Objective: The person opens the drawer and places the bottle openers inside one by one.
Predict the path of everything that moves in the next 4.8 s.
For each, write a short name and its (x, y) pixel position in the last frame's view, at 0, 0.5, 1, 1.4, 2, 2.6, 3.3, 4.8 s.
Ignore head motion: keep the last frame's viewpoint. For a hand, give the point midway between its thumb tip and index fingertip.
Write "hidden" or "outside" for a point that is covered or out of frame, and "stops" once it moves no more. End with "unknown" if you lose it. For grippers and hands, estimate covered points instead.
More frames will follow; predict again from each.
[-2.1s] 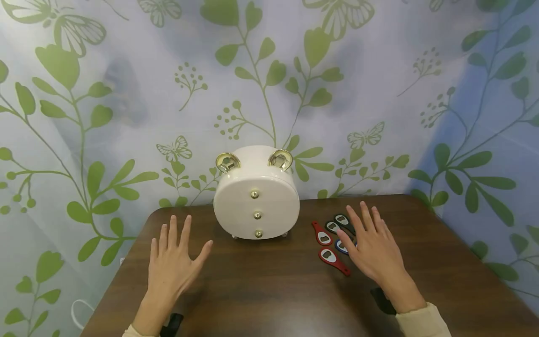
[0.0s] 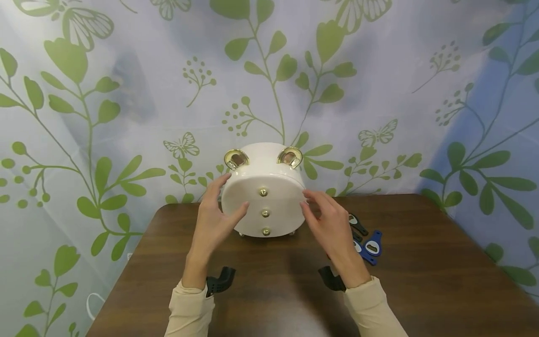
white top drawer with gold knob: (264, 190) (264, 190) (264, 190) (263, 189) (263, 190) (264, 192) (265, 195) (266, 203)
right hand: (305, 200) (289, 196) (272, 195) (266, 195) (265, 195) (266, 198) (267, 207) (269, 225)

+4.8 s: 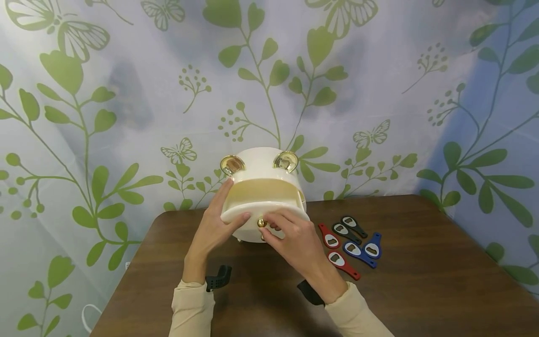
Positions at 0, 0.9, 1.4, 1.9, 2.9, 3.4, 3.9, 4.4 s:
right hand: (265, 227) (315, 197) (348, 185) (362, 186) (366, 210) (365, 220) (366, 226) (363, 228)

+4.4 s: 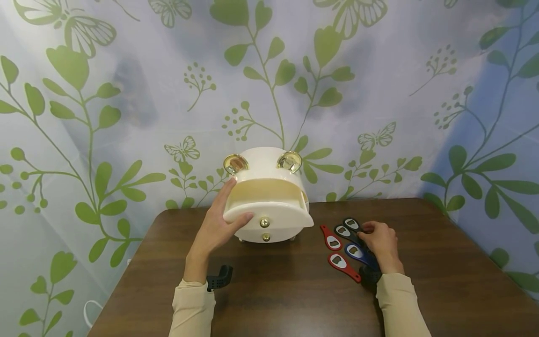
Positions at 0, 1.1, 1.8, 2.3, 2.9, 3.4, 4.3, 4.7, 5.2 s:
black bottle opener: (355, 227) (354, 213) (346, 191) (330, 190) (304, 197) (297, 194) (286, 188) (283, 189) hidden
right hand: (366, 231) (364, 217) (356, 197) (343, 194) (318, 202) (311, 200) (300, 195) (298, 196) unknown

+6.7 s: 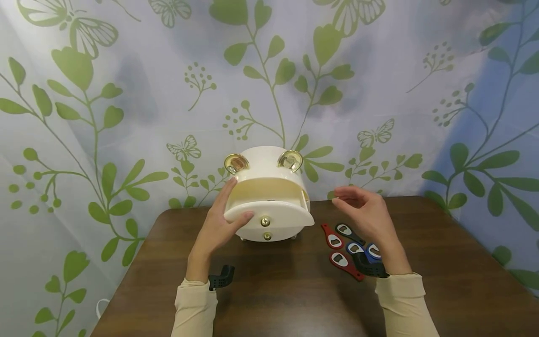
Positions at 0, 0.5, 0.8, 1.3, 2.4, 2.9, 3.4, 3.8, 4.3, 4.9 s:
right hand: (338, 196) (349, 193) (353, 194) (356, 200) (353, 219) (352, 226) (352, 231) stops

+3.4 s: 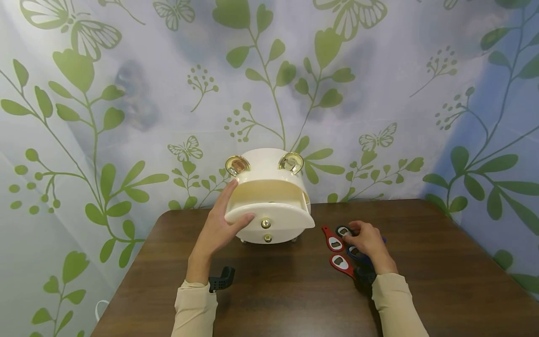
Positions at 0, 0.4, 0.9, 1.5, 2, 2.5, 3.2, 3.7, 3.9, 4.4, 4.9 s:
black bottle opener: (346, 233) (346, 233) (347, 233) (347, 233) (347, 234) (348, 235) (349, 235) (349, 228) (349, 221) (345, 206) (338, 199)
right hand: (352, 233) (352, 234) (352, 233) (352, 233) (352, 234) (355, 236) (358, 240) (357, 234) (356, 227) (354, 212) (347, 204)

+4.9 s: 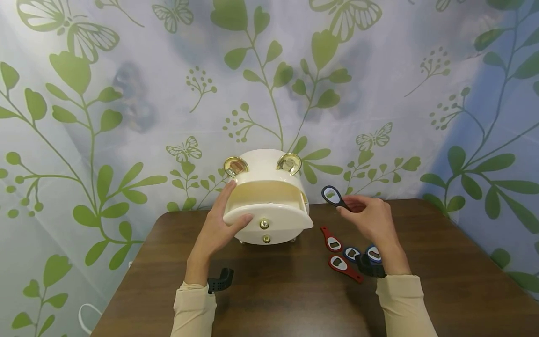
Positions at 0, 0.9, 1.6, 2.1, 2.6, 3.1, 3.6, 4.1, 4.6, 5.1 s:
black bottle opener: (336, 198) (319, 197) (302, 195) (297, 194) (294, 192) (290, 191) (287, 192) hidden hidden hidden
right hand: (345, 204) (327, 202) (311, 203) (307, 201) (304, 199) stops

